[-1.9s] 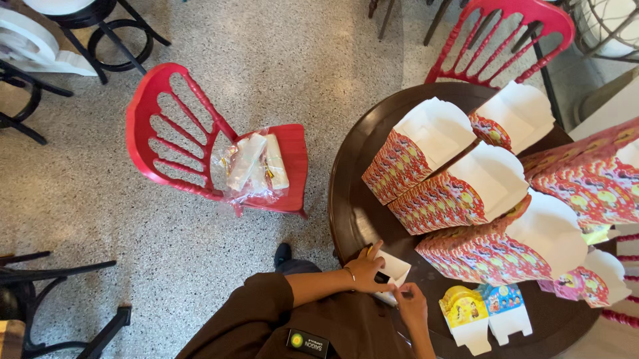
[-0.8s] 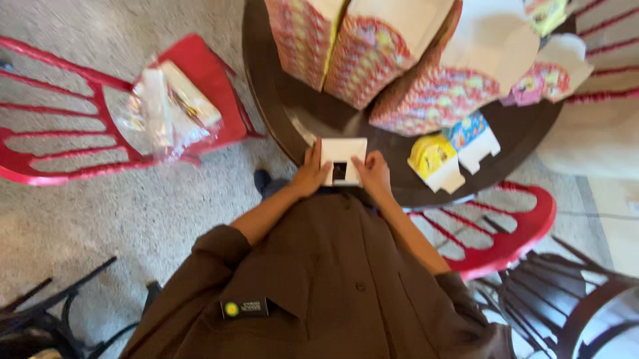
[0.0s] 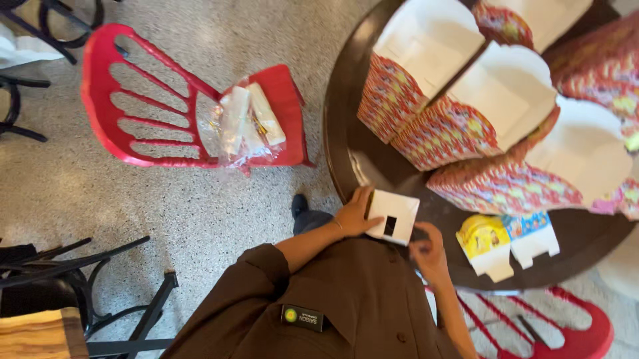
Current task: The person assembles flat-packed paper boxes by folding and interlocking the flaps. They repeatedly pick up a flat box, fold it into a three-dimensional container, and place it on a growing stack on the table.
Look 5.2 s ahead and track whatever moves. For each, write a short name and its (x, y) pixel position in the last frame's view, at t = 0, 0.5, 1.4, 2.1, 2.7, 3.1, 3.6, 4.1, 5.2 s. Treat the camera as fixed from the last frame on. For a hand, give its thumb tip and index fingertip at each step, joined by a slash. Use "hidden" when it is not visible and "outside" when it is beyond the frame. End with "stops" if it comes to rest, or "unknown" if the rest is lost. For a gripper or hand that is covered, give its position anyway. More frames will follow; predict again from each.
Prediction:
colorful printed paper box: (391, 216) (389, 219) (390, 203) (392, 204) (397, 206) (389, 207) (382, 200) (374, 207) (374, 205)
left hand: (380, 218)/(370, 184) (383, 228)/(383, 192) (367, 224)/(384, 181) (373, 221)/(384, 182) (379, 226)/(386, 183) (381, 195)/(376, 178) (368, 185)/(369, 181) (345, 193)/(365, 192) (349, 196)/(363, 194)
right hand: (411, 242)/(415, 224) (399, 229)/(402, 228) (402, 212)/(406, 212) (398, 208)/(408, 206) (409, 214)/(429, 206) (403, 210)/(422, 195) (391, 200)/(418, 179) (385, 205)/(399, 173) (383, 209)/(404, 171)

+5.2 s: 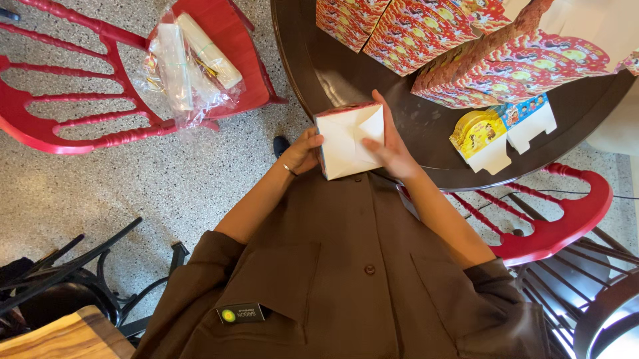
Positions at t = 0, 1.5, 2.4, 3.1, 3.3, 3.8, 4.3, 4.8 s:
colorful printed paper box: (350, 141) (312, 106) outside outside outside outside outside outside
left hand: (321, 137)/(337, 130) (270, 87)/(280, 60) outside outside (327, 0)/outside outside outside outside
right hand: (359, 144)/(376, 92) (350, 109)/(342, 91) outside outside outside outside outside outside

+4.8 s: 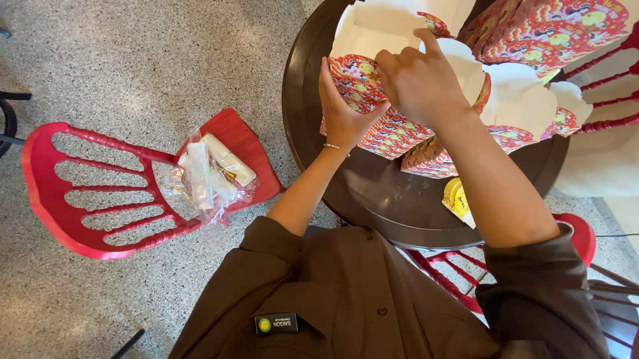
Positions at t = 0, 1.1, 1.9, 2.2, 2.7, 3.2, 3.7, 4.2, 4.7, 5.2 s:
colorful printed paper box: (371, 52) (390, 62) stops
colorful printed paper box: (459, 201) (459, 201) (459, 201) (459, 201) (459, 201) (503, 197) (527, 210) (549, 249) (409, 261) (345, 270)
left hand: (387, 104)/(322, 60) (352, 149)/(311, 115) (374, 215)/(359, 193) (379, 217)/(365, 197) (394, 215)/(388, 202) (406, 220)/(400, 208) (431, 225)/(424, 217) (472, 232)/(464, 209) (421, 255)/(401, 212) (357, 250)/(329, 213)
right hand: (380, 70)/(389, 67) (531, 192)/(542, 185) (442, 219)/(493, 190) (455, 216)/(482, 188) (466, 237)/(486, 200) (478, 233)/(496, 202) (515, 225)/(521, 210) (549, 245)/(537, 244) (427, 256)/(425, 249) (360, 257)/(352, 239)

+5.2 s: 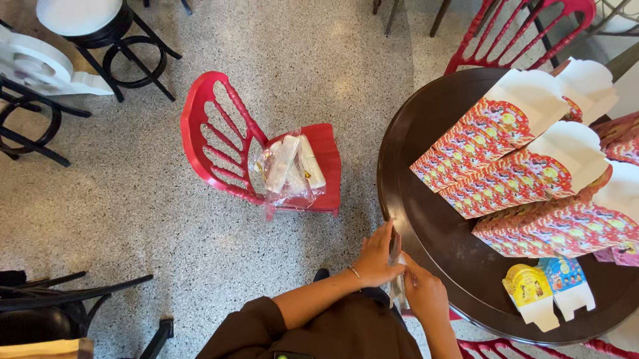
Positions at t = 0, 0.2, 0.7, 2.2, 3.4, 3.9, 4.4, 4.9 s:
colorful printed paper box: (396, 267) (393, 270) (397, 270) (393, 287) (448, 255) (451, 248) (449, 247) (448, 243)
left hand: (402, 265)/(391, 221) (397, 258)/(393, 216) (393, 263)/(392, 224) (385, 297)/(396, 300) (416, 261)/(431, 225) (432, 236)/(439, 216) (428, 232)/(441, 229) (431, 242)/(436, 232)
right hand: (405, 270)/(404, 251) (399, 267)/(398, 254) (394, 267)/(405, 248) (408, 275)/(412, 267) (459, 264)/(474, 249) (465, 258)/(469, 253) (458, 262)/(461, 257) (472, 251)/(457, 249)

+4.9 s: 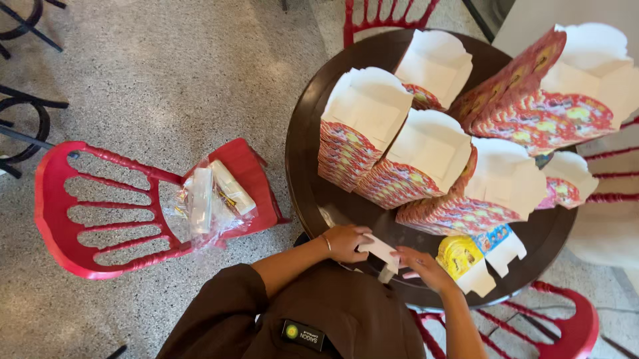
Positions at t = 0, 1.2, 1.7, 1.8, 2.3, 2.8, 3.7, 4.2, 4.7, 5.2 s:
colorful printed paper box: (377, 255) (383, 254) (382, 256) (382, 254) (383, 247) (382, 250) (387, 242) (384, 247) (380, 255) (384, 263)
left hand: (364, 257)/(369, 242) (375, 247)/(382, 238) (373, 234)/(374, 220) (362, 243)/(365, 220) (371, 253)/(363, 221) (370, 246)/(367, 218) (374, 234)/(374, 211) (375, 257)/(376, 213) (374, 242)/(369, 231) (379, 243)/(379, 246)
right hand: (405, 254)/(394, 252) (395, 250)/(400, 239) (410, 251)/(414, 245) (411, 272)/(414, 260) (397, 258)/(401, 268) (399, 258)/(397, 269) (391, 267)/(391, 267) (390, 259)/(395, 265) (391, 258)/(397, 254) (399, 261)/(416, 249)

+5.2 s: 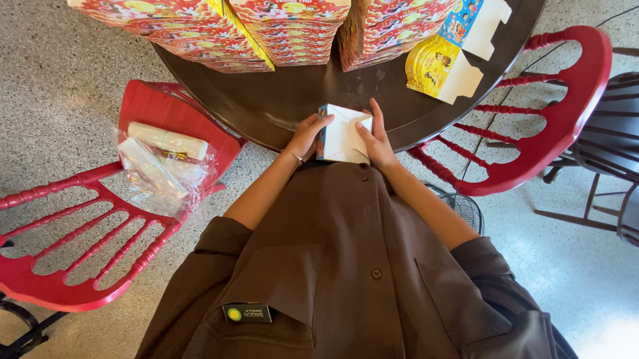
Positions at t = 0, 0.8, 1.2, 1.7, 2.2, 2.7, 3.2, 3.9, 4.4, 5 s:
colorful printed paper box: (345, 134) (349, 134) (349, 136) (349, 140) (346, 135) outside outside outside outside outside
left hand: (329, 117)/(333, 119) (327, 113)/(344, 116) (325, 119)/(341, 115) (326, 118)/(322, 104) (310, 112)/(318, 91) (170, 64)/(61, 28) (165, 10)/outside (165, 14)/outside (163, 35)/outside (313, 127)/(314, 118)
right hand: (358, 124)/(372, 99) (360, 126)/(375, 98) (359, 128)/(372, 91) (363, 124)/(372, 93) (384, 138)/(369, 118) outside outside outside (197, 14)/outside (406, 76)/(445, 42)

